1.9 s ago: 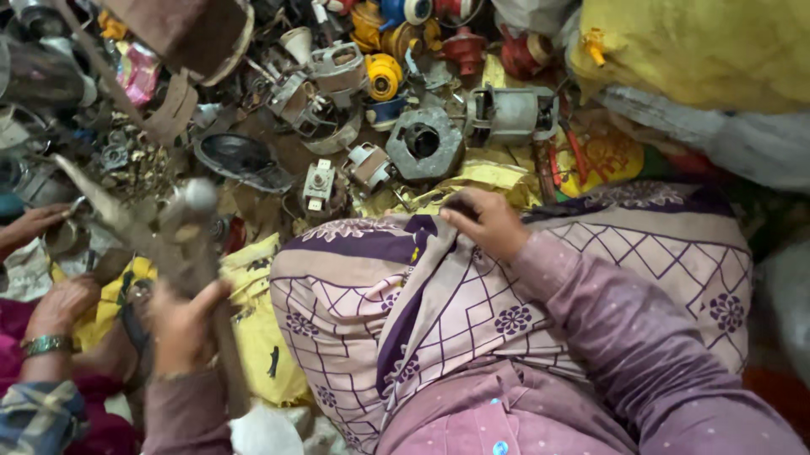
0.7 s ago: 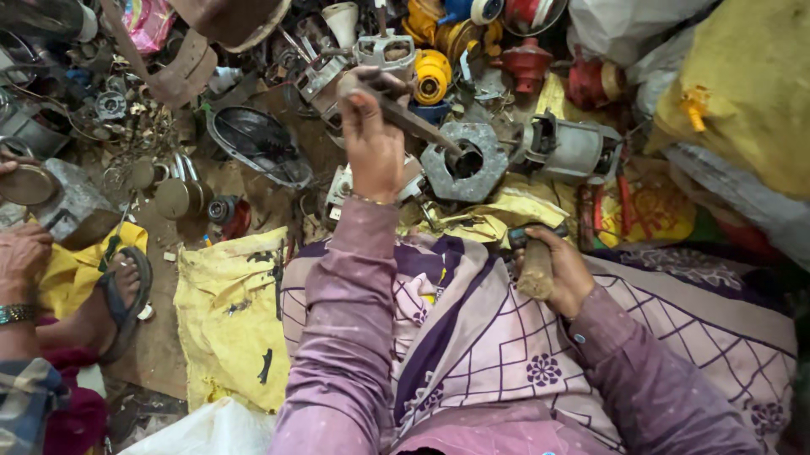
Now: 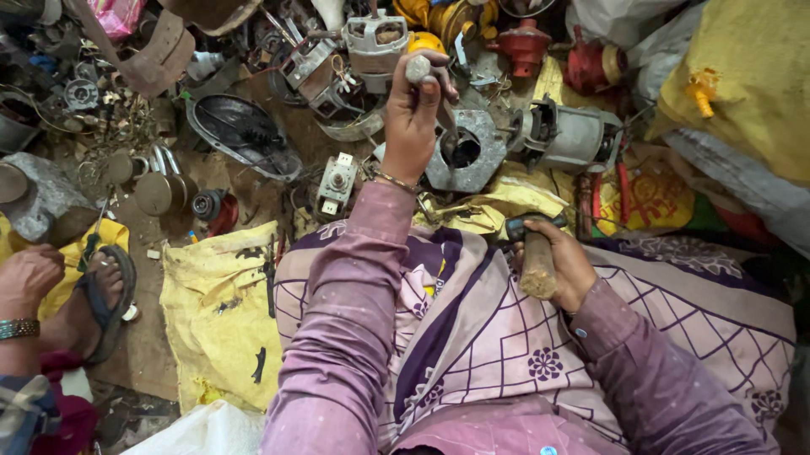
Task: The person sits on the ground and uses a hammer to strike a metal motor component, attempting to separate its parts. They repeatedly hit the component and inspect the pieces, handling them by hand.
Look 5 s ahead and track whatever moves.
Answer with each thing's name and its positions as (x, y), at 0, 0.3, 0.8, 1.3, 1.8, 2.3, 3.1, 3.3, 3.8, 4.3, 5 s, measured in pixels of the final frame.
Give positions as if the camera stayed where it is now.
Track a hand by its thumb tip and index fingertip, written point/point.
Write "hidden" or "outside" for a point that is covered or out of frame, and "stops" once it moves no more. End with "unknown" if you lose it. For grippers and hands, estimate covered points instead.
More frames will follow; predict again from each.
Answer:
wooden-handled hammer: (537, 253) (536, 253) (535, 255) (542, 266) (659, 217) (591, 228) (645, 231) (528, 219) (518, 213) (647, 228) (667, 211)
steel chisel: (435, 101) (443, 104) (446, 111) (446, 109) (482, 125) (475, 120) (479, 120) (480, 122) (474, 121) (479, 117) (489, 118)
left hand: (432, 84)/(442, 62) (448, 89)/(457, 71) (454, 100)/(459, 84) (466, 112)/(457, 77) (497, 141)/(490, 107) (493, 136)/(486, 110) (488, 135)/(488, 101) (493, 135)/(488, 106) (490, 133)/(486, 104) (492, 135)/(488, 103) (497, 135)/(495, 103)
right hand: (529, 222)/(525, 232) (528, 223)/(524, 232) (527, 224)/(521, 232) (532, 242)/(529, 254) (589, 293)/(615, 233) (574, 262)/(574, 242) (536, 282)/(560, 231) (502, 221)/(507, 217) (500, 225)/(514, 213) (534, 264)/(541, 234) (577, 238)/(588, 226)

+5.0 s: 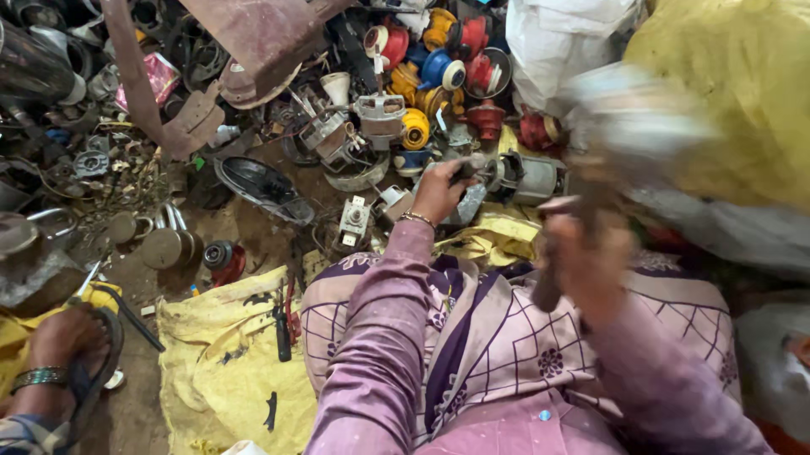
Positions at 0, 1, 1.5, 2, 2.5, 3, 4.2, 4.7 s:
wooden-handled hammer: (601, 183) (539, 288) (538, 294) (536, 286) stops
steel chisel: (464, 171) (481, 198) (487, 214) (375, 160) (385, 158) (383, 157) (396, 164) (422, 163)
small metal piston: hidden hidden (457, 200) (446, 173) (455, 179) (461, 175) (457, 168) hidden
left hand: (471, 182)/(468, 160) (478, 198)/(480, 178) (507, 232)/(519, 223) (343, 152)/(357, 142) (350, 148)/(370, 140) (352, 146)/(361, 135) (386, 147)/(378, 150) (444, 156)/(438, 156)
right hand: (556, 208)/(559, 205) (520, 272)/(521, 286) (520, 278)/(520, 285) (518, 273)/(520, 285) (518, 272)/(522, 283) (518, 272)/(521, 287) stops

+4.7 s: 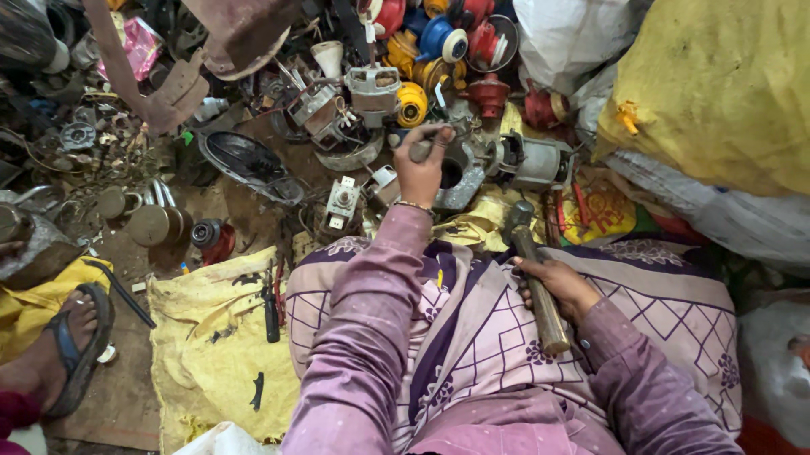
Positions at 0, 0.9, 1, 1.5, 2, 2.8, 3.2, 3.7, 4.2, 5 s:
wooden-handled hammer: (534, 274) (560, 231) (580, 215) (542, 207) (537, 221) (545, 226) (579, 207) (553, 199) (504, 224) (535, 288)
steel chisel: (424, 139) (467, 127) (476, 128) (420, 106) (406, 111) (481, 153) (476, 145) (466, 147) (461, 152) (400, 143)
left hand: (448, 133)/(442, 132) (495, 119)/(477, 111) (498, 121)/(483, 116) (445, 92)/(438, 108) (431, 92)/(420, 110) (483, 153)/(473, 138) (478, 149)/(470, 140) (475, 141)/(461, 142) (470, 141)/(459, 138) (330, 96)/(361, 122)
right hand: (517, 262)/(520, 275) (539, 272)/(539, 267) (552, 258)/(545, 245) (528, 224)/(526, 218) (526, 241)/(523, 241) (540, 246)/(536, 248) (569, 253)/(561, 250) (551, 219)/(541, 224) (498, 224)/(498, 239) (522, 277)/(537, 272)

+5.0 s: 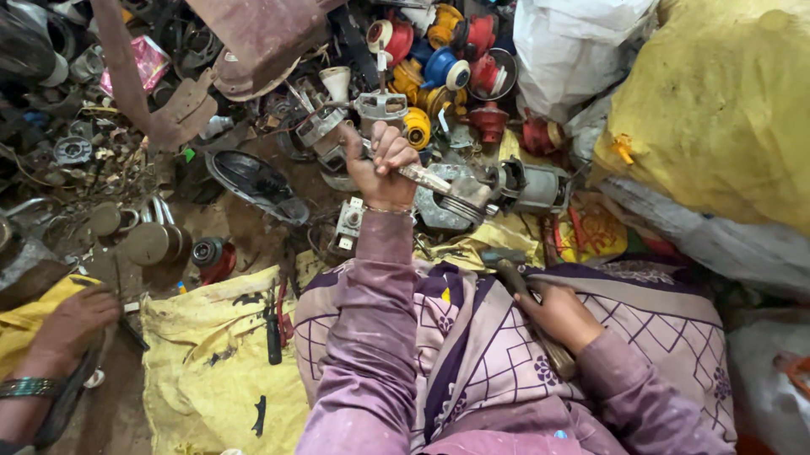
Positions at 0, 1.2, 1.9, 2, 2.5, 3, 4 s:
steel chisel: (408, 169) (527, 231) (498, 221) (506, 230) (485, 228) (495, 216) (533, 229)
small metal piston: (467, 200) (475, 184) (460, 188) (474, 197) (450, 194) (476, 187) (520, 198)
left hand: (343, 125)/(372, 149) (556, 257)/(570, 221) (421, 161)/(414, 142) (429, 166)/(423, 146) (401, 160)/(409, 148) (396, 156)/(409, 155) (385, 151)/(402, 157)
right hand: (519, 299)/(532, 294) (549, 260)/(519, 250) (504, 243)/(518, 238) (501, 241)/(513, 241) (487, 245)/(502, 248) (500, 240)/(507, 228) (516, 235)/(522, 229)

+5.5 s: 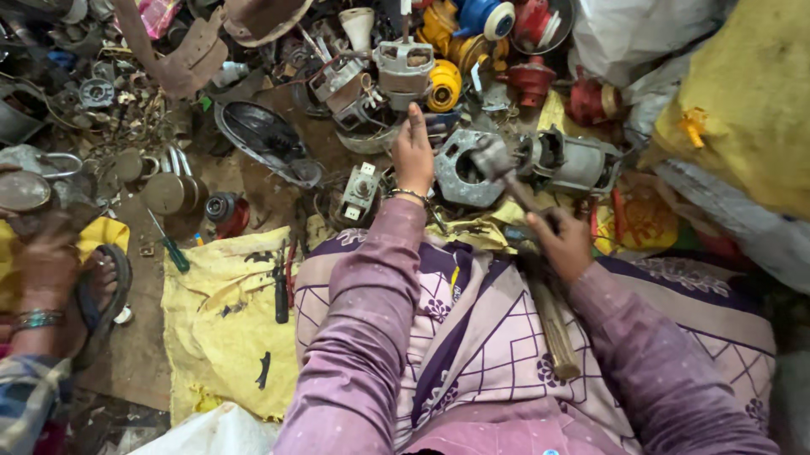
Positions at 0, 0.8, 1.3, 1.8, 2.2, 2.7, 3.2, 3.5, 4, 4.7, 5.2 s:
steel chisel: (526, 202) (526, 206) (533, 213) (537, 232) (537, 231) (537, 229) (537, 230) (538, 228) (545, 221) stops
small metal piston: (492, 158) (483, 168) (475, 166) (471, 163) (514, 146) (516, 143) (522, 147) (528, 160) (540, 196) (542, 208) (505, 174)
left hand: (413, 109)/(435, 120) (410, 110)/(435, 120) (473, 162)/(454, 144) (482, 173)/(458, 159) (495, 171)/(494, 133) (495, 149)/(492, 126) (500, 166)/(497, 127) (516, 194)/(509, 146) (530, 216)/(545, 175) (531, 222)/(559, 188) (518, 187)/(502, 148)
right hand: (534, 218)/(540, 222) (526, 223)/(545, 229) (546, 230)/(571, 246) (548, 249)/(576, 255) (546, 247)/(573, 249) (546, 245)/(574, 250) (545, 245)/(574, 251) (550, 241)/(575, 243) (563, 213)/(569, 200) (557, 221)/(568, 206) (583, 200)/(584, 195)

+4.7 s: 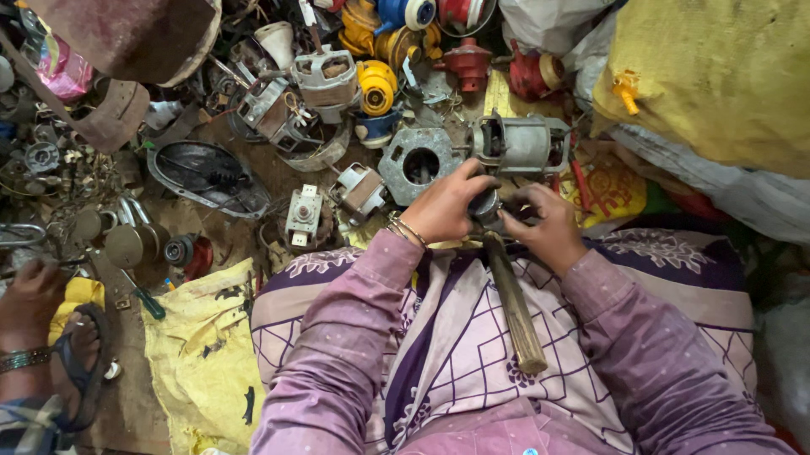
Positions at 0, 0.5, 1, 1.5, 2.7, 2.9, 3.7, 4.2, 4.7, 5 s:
small metal piston: (485, 205) (448, 174) (455, 173) (469, 169) (494, 205) (499, 174) (469, 204) stops
short dark metal pin: hidden hidden hidden hidden (461, 187) (412, 134) (415, 140) (425, 147) stops
left hand: (476, 222)/(497, 183) (462, 186)/(441, 148) (467, 194)/(451, 155) (472, 193)/(461, 157) (492, 199)/(470, 175) (438, 145)/(419, 140) (435, 138)/(418, 138) (442, 146)/(423, 145) stops
right hand: (504, 215)/(512, 199) (531, 187)/(533, 181) (518, 205)/(525, 199) (518, 208)/(521, 201) (486, 215)/(490, 187) (486, 201)/(513, 158) (452, 221)/(466, 176) (458, 217)/(470, 178) (454, 217)/(459, 183) (459, 220)/(461, 180)

